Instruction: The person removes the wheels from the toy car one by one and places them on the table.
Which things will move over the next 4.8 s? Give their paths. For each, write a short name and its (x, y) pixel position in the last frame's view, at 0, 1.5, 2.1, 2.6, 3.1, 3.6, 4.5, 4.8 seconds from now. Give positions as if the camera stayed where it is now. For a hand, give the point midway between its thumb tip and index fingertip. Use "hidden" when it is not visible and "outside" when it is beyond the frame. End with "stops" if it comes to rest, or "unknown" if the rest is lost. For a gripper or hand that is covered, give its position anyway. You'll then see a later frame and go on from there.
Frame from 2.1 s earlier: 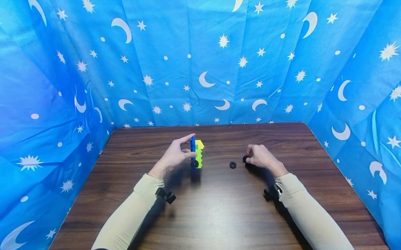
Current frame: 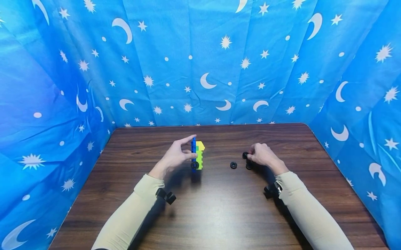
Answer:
right hand: (252, 155) (250, 153) (246, 149) (243, 148) (238, 148) (233, 150) (219, 153) (214, 154)

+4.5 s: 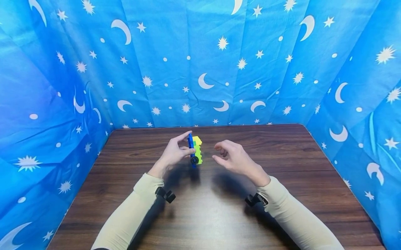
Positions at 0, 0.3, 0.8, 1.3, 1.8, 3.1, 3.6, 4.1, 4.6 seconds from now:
right hand: (217, 153) (212, 153) (206, 155) (203, 155) (199, 156) (197, 156) stops

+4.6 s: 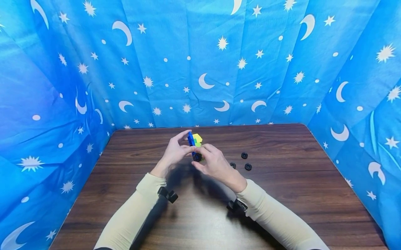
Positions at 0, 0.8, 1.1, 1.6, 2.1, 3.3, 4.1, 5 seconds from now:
black toy wheel: (197, 157) (197, 157) (197, 157) hidden hidden hidden hidden (203, 150)
right hand: (195, 156) (197, 157) (196, 157) (197, 155) (199, 153) (201, 147) (201, 142) (205, 149)

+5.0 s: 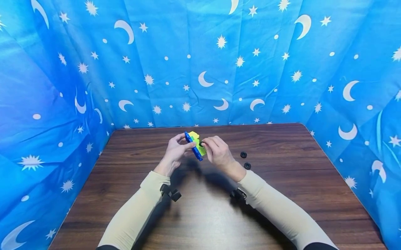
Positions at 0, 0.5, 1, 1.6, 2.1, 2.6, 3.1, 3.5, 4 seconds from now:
green, yellow and blue toy car: (196, 145) (197, 143) (197, 142) (196, 149) (196, 153) (196, 155) (197, 156) (197, 158) (197, 162)
black toy wheel: (202, 144) (208, 138) (211, 135) (215, 141) (218, 145) (220, 146) (222, 146) (223, 147) (224, 151)
left hand: (195, 139) (196, 136) (197, 135) (195, 142) (195, 146) (195, 149) (196, 150) (196, 151) (196, 156)
right hand: (205, 142) (210, 137) (213, 133) (218, 138) (221, 143) (223, 144) (225, 144) (226, 145) (227, 149)

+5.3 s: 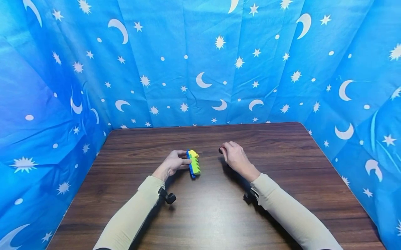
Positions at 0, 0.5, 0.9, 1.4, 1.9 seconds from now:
black toy wheel: (221, 151) (221, 154) (222, 157) stops
right hand: (224, 148) (225, 151) (226, 153) stops

